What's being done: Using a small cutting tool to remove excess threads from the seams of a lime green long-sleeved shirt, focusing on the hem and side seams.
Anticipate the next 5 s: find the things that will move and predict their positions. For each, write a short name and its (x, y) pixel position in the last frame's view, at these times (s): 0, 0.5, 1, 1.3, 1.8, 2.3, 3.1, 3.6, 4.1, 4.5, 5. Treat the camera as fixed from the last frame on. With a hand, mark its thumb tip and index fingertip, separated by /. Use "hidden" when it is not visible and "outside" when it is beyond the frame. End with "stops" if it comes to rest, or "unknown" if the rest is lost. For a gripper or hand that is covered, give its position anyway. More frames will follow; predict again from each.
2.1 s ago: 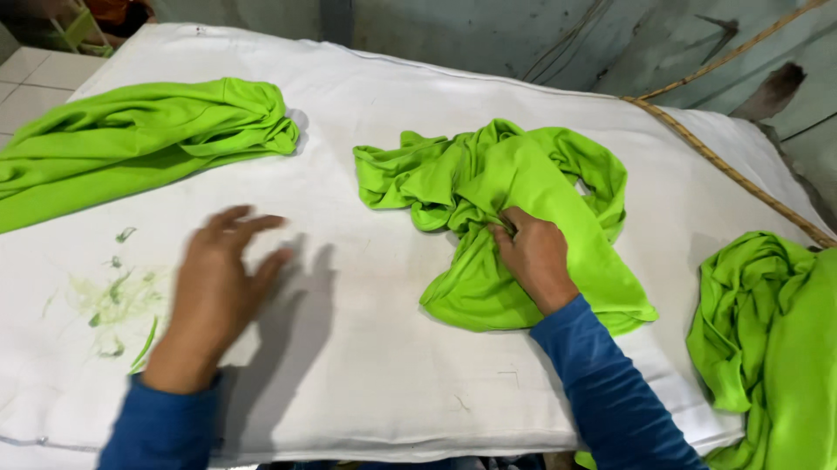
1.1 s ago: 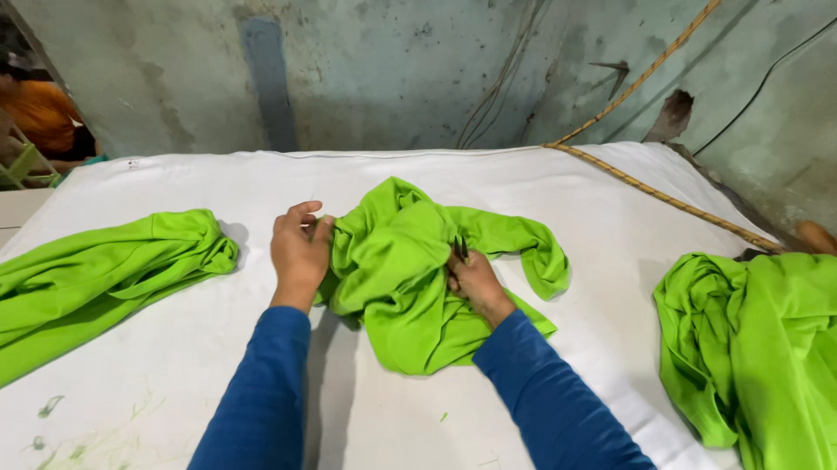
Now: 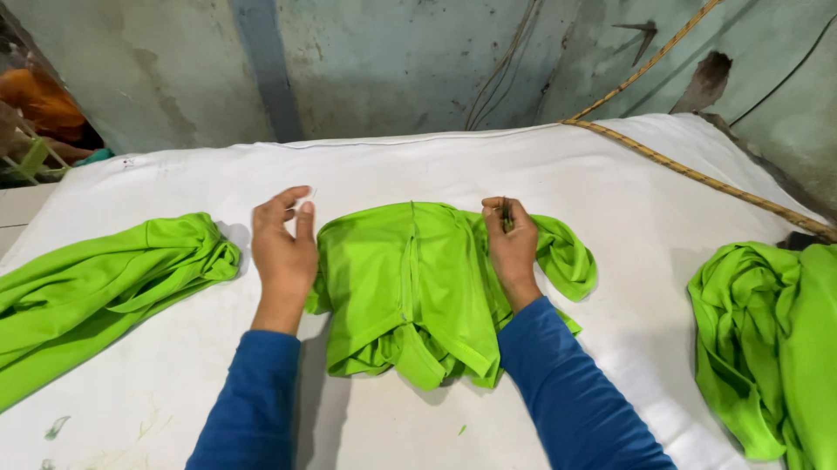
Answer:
small black thread snips: (505, 214) (457, 247) (419, 277) (425, 277) (414, 270) (395, 285) (406, 284) (416, 286) (418, 287) (415, 285) (403, 299)
left hand: (313, 207)/(310, 194) (371, 269)/(364, 256) (398, 307)/(382, 283) (386, 293)/(386, 288) (366, 287)/(376, 286) (371, 291)/(376, 289) outside (382, 332)/(378, 310) (380, 326)/(380, 319) (366, 322)/(373, 324) (352, 313)/(357, 314)
right hand: (486, 210)/(484, 202) (440, 243)/(434, 224) (399, 294)/(404, 287) (403, 291)/(403, 282) (403, 288)/(407, 262) (399, 293)/(396, 285) (399, 293)/(400, 284) (411, 301)/(409, 276) (397, 310)/(402, 304) (389, 304)/(395, 299) (391, 317)/(395, 288)

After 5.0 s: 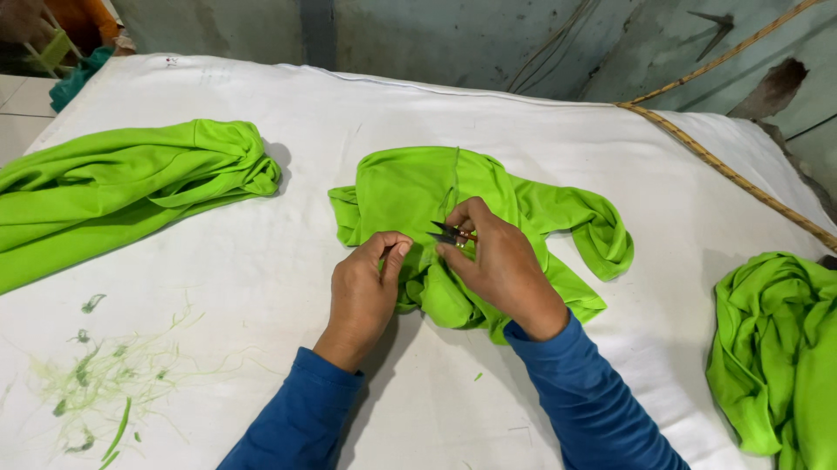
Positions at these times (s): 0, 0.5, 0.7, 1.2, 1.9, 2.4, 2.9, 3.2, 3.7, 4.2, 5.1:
small black thread snips: (454, 235) (458, 243) (447, 253) (437, 256) (441, 259) (447, 254) (485, 225) (481, 282) (477, 284) (457, 277) (468, 269)
left hand: (403, 239)/(405, 242) (419, 258)/(417, 263) (410, 253)/(411, 259) (417, 254)/(413, 258) (413, 250)/(411, 257) (385, 258)/(385, 267) (91, 419)/(7, 366) (253, 307)/(243, 319) (451, 270)/(444, 270) (444, 279)/(434, 264) (448, 280)/(437, 235)
right hand: (439, 251)/(448, 223) (452, 257)/(455, 234) (449, 268)/(448, 251) (444, 266)/(440, 255) (442, 268)/(442, 254) (447, 263)/(449, 250) (472, 235)/(477, 214) (448, 288)/(463, 285) (454, 300)/(453, 287) (463, 285)/(461, 275) (460, 278)/(461, 262)

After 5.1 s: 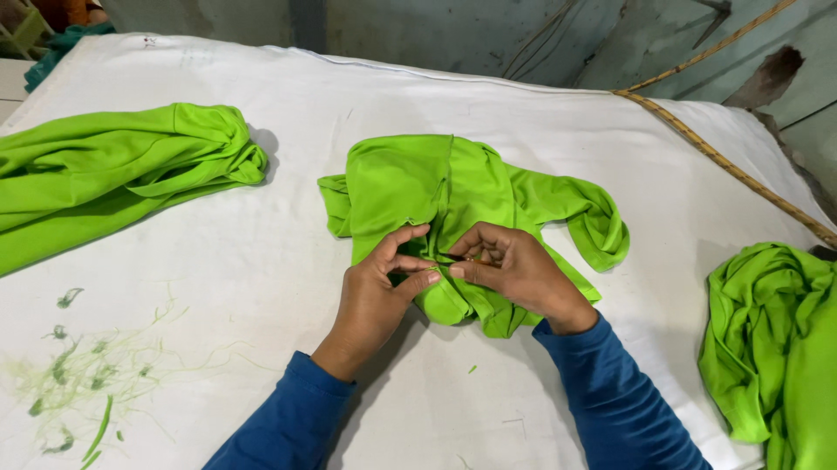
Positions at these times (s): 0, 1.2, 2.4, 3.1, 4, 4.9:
small black thread snips: (458, 260) (458, 224) (506, 200) (499, 228) (455, 234) (430, 214)
left hand: (437, 272)/(426, 225) (411, 279)/(383, 289) (386, 239)/(407, 216) (406, 250)/(408, 227) (415, 218)/(424, 212) (371, 211)/(379, 214)
right hand: (450, 270)/(450, 253) (438, 232)/(439, 232) (483, 208)/(477, 203) (469, 228)/(467, 217) (436, 227)/(429, 224) (427, 219)/(427, 210)

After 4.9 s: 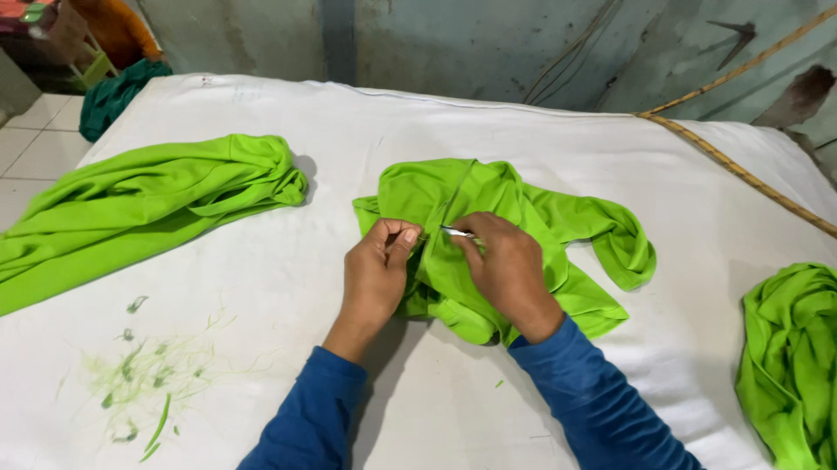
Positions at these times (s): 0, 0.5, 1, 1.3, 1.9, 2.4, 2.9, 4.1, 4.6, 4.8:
lime green long-sleeved shirt: (481, 245) (462, 251) (482, 244) (489, 245) (485, 244) (488, 247) (494, 245) (517, 242) (524, 240) (534, 246)
small black thread snips: (459, 232) (506, 218) (473, 287) (474, 285) (512, 243) (571, 224) (624, 219) (644, 237) (699, 219) (691, 228)
left hand: (405, 229)/(412, 231) (170, 379)/(125, 346) (389, 275)/(395, 268) (438, 258)/(441, 272) (436, 248)/(441, 237) (431, 285)/(411, 227) (420, 275)/(409, 261) (488, 264)/(492, 257) (517, 290)/(515, 273) (439, 206)/(453, 214)
right hand: (456, 236)/(456, 228) (493, 224)/(500, 209) (451, 296)/(460, 274) (467, 284)/(459, 253) (498, 244)/(492, 256) (554, 234)/(556, 234) (602, 223)/(602, 215) (611, 227)/(607, 216) (675, 206)/(670, 202) (658, 216)/(657, 211)

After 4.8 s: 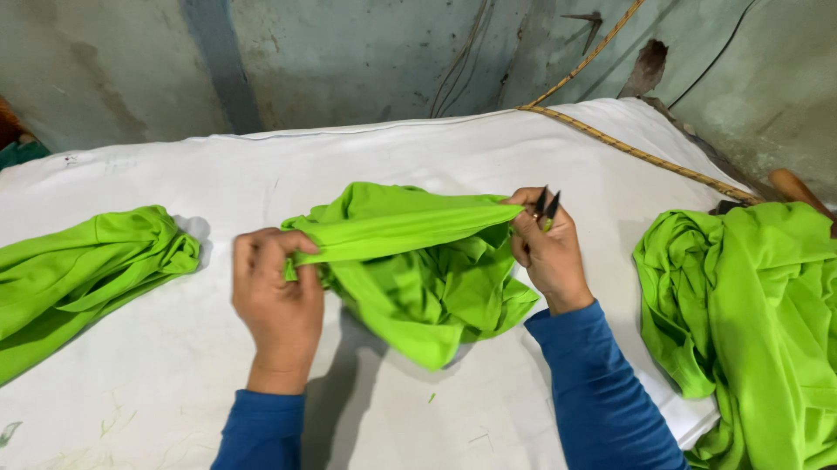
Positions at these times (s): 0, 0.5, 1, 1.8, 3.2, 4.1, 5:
lime green long-sleeved shirt: (418, 261) (398, 274) (407, 254) (421, 264) (389, 261) (393, 224) (410, 250)
small black thread snips: (545, 213) (533, 212) (437, 290) (553, 208) (433, 325) (500, 122) (499, 328)
left hand: (306, 249)/(316, 255) (287, 253)/(288, 239) (397, 280)/(392, 261) (384, 301)/(400, 312) (309, 275)/(299, 257) (468, 254)/(463, 241) (241, 309)/(265, 293)
right hand: (517, 208)/(516, 203) (506, 211)/(502, 206) (414, 288)/(413, 257) (527, 202)/(524, 199) (419, 343)/(400, 325) (468, 116)/(475, 116) (479, 338)/(473, 337)

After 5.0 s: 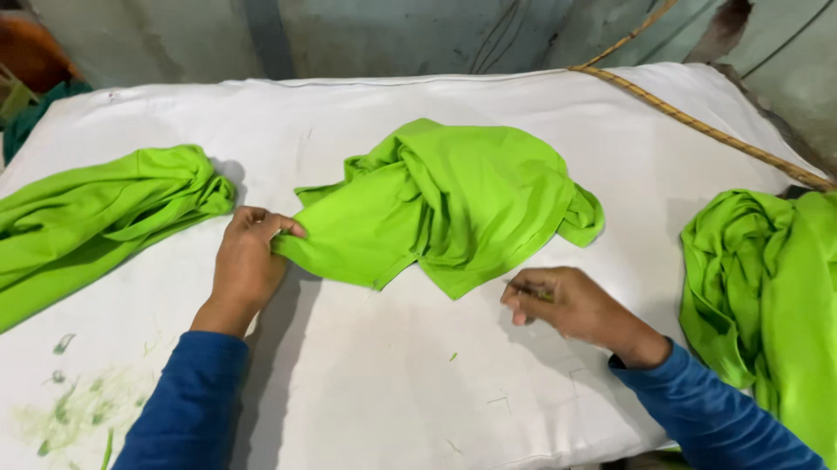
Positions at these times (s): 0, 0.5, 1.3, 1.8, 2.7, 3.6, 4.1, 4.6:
lime green long-sleeved shirt: (445, 206) (432, 204) (433, 199) (434, 197) (430, 191) (427, 196) (425, 195) (428, 203)
small black thread snips: (532, 292) (437, 183) (448, 249) (434, 237) (423, 240) (412, 252) stops
left hand: (274, 249)/(298, 236) (364, 249)/(355, 212) (405, 251)/(400, 250) (409, 248)/(404, 229) (384, 236)/(393, 250) (383, 238)/(393, 249) (385, 239)/(391, 253) (290, 265)/(288, 273)
right hand: (510, 300)/(503, 299) (433, 184)/(425, 170) (435, 252)/(430, 244) (418, 236)/(420, 236) (422, 246)/(421, 229) (412, 260)/(409, 247) (411, 261)/(409, 251) (410, 265)/(411, 242)

